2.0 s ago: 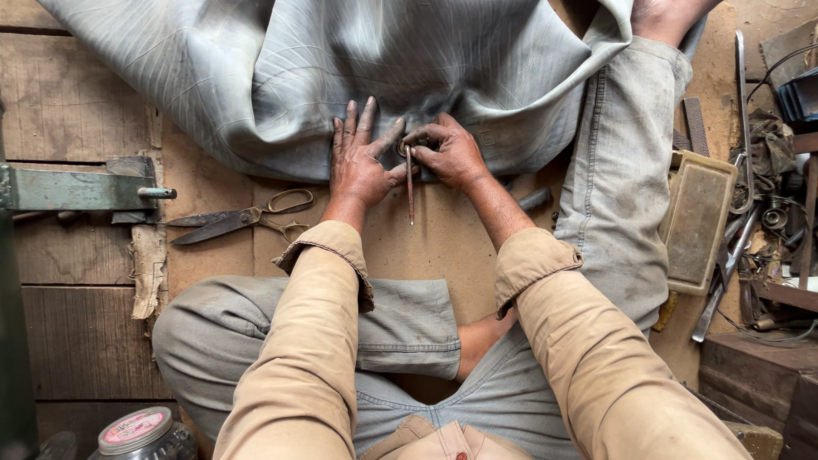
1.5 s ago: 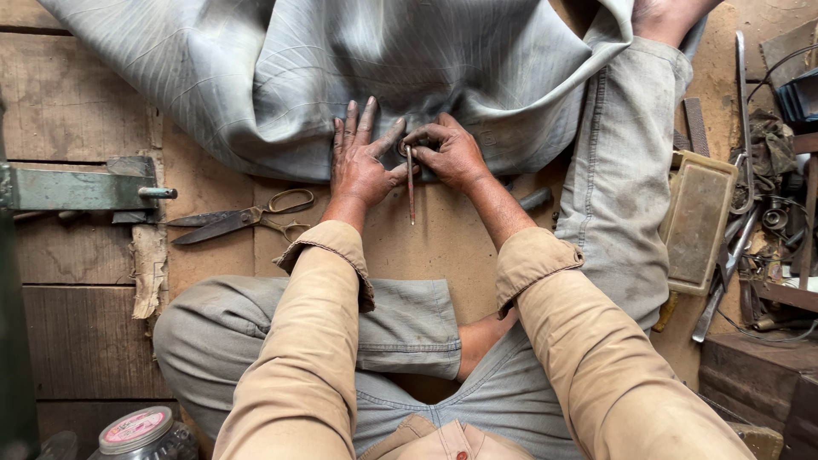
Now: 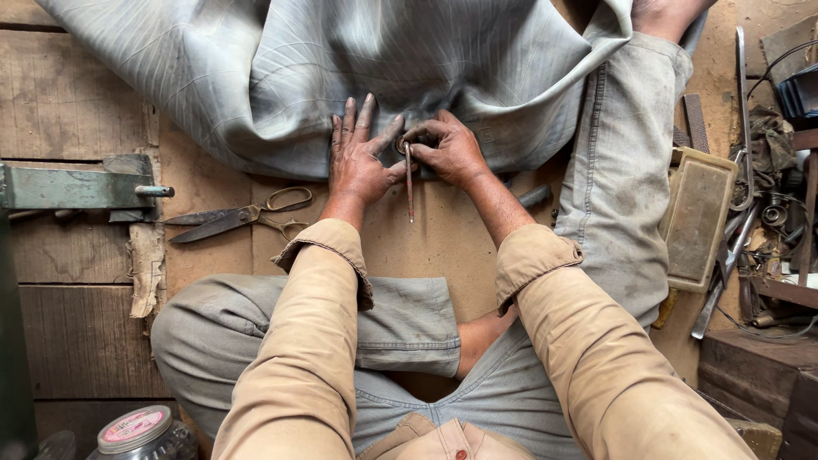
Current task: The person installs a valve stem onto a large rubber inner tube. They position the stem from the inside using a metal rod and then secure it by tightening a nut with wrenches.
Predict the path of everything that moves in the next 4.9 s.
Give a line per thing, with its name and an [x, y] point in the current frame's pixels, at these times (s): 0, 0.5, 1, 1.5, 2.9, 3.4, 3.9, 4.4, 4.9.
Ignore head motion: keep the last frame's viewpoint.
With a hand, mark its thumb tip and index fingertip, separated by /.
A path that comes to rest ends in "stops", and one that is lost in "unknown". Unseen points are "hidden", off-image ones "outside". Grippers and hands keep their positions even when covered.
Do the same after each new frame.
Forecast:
left hand: [417, 166]/[403, 119] [419, 166]/[403, 119] [418, 166]/[403, 118] [417, 167]/[402, 118] [401, 140]/[402, 118] stops

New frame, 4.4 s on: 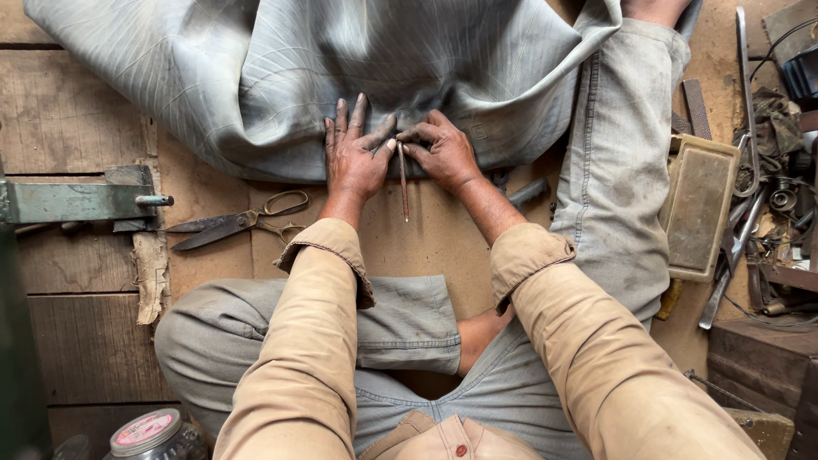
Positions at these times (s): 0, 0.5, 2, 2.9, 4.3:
right hand: [401, 149]/[400, 136] [402, 149]/[400, 136] [402, 150]/[401, 137] [413, 148]/[402, 129] [401, 140]/[416, 133]

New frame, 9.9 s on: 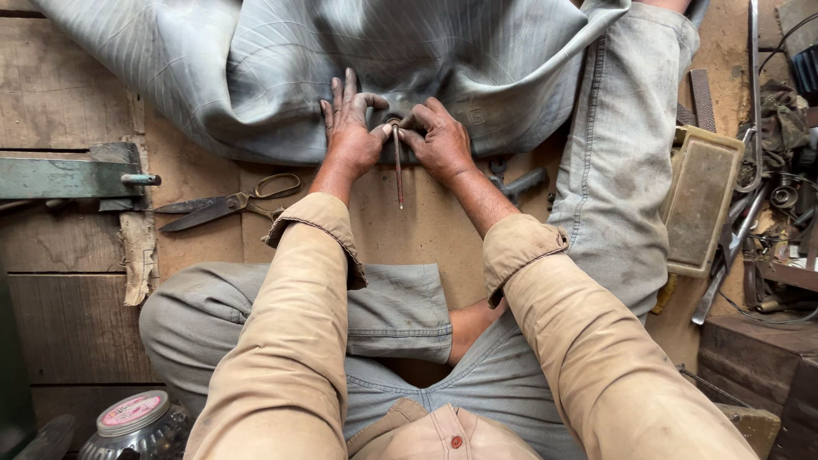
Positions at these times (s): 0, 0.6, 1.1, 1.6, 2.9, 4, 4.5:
long metal valve stem: [397, 167] [396, 168] [395, 168] [394, 167] [403, 185] stops
left hand: [392, 128]/[382, 107] [388, 127]/[381, 106] [389, 129]/[382, 107] [388, 129]/[382, 108] [380, 134]/[390, 97] [380, 142]/[387, 96] [386, 145]/[389, 94]

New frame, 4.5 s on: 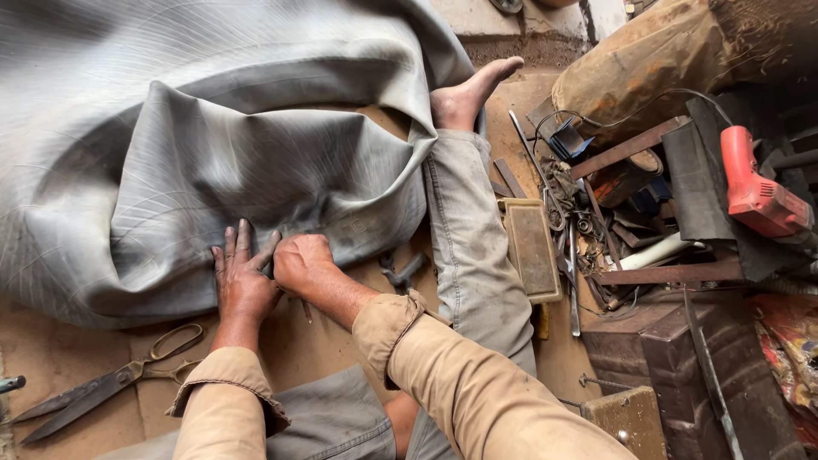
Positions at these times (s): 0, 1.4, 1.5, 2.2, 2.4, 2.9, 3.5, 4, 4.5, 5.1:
large gray rubber inner tube: [230, 151] [230, 151] [230, 151] [230, 151] [230, 151] [230, 151] [230, 151] [211, 185] [220, 204] [202, 211]
long metal valve stem: [305, 307] [298, 287] [298, 287] [298, 287] [298, 287] [298, 287] [298, 287] [293, 296] [323, 323] [324, 318]
small valve nut: hidden [287, 254] [287, 254] [287, 254] [287, 254] [287, 254] [287, 254] [280, 256] [308, 281] [307, 277]
double open-ended wrench: [390, 271] [390, 271] [390, 271] [407, 298] [405, 280] [387, 256] [376, 267] [377, 261] [337, 327] [284, 383]
left hand: [285, 275]/[278, 232] [305, 286]/[277, 241] [305, 286]/[277, 241] [305, 284]/[275, 240] [294, 277]/[267, 242] [290, 271]/[302, 277] [268, 264]/[274, 273] [256, 259]/[271, 253] [280, 287]/[295, 281] [284, 288]/[295, 278]
right hand: [284, 271]/[291, 263] [374, 274]/[381, 263] [383, 281]/[389, 266] [385, 278]/[391, 269] [372, 280]/[377, 273] [351, 259]/[349, 260] [338, 267]/[339, 269] [351, 247]/[341, 254] [371, 266]/[359, 262] [364, 282]/[355, 272]

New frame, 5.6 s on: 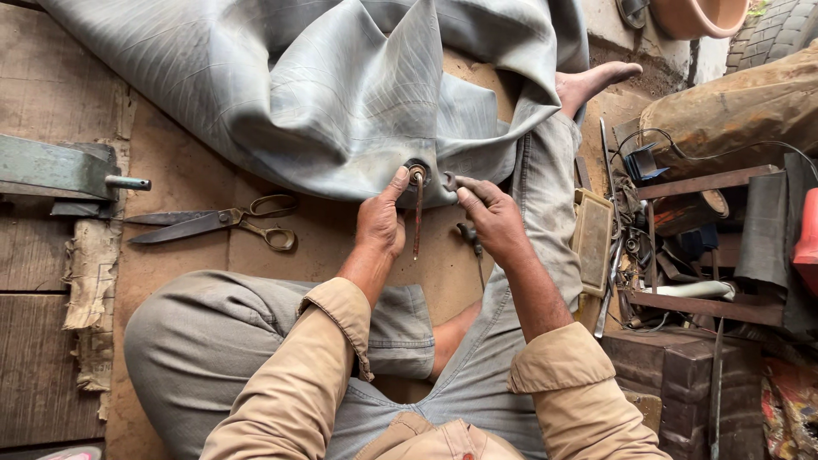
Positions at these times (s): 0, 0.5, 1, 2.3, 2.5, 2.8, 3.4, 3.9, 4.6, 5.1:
large gray rubber inner tube: [348, 79] [352, 83] [348, 84] [354, 86] [350, 84] [350, 85] [353, 84] [354, 84] [358, 90] [360, 91]
double open-ended wrench: [465, 198] [462, 205] [474, 144] [455, 151] [457, 163] [450, 200] [454, 227] [470, 181] [426, 145] [454, 179]
right hand: [462, 192]/[455, 182] [460, 201]/[456, 182] [490, 136]/[499, 125] [471, 133]/[476, 125] [476, 150]/[480, 146] [461, 210]/[463, 212] [470, 245]/[466, 239] [471, 190]/[466, 188] [429, 145]/[435, 150] [444, 178]/[452, 174]

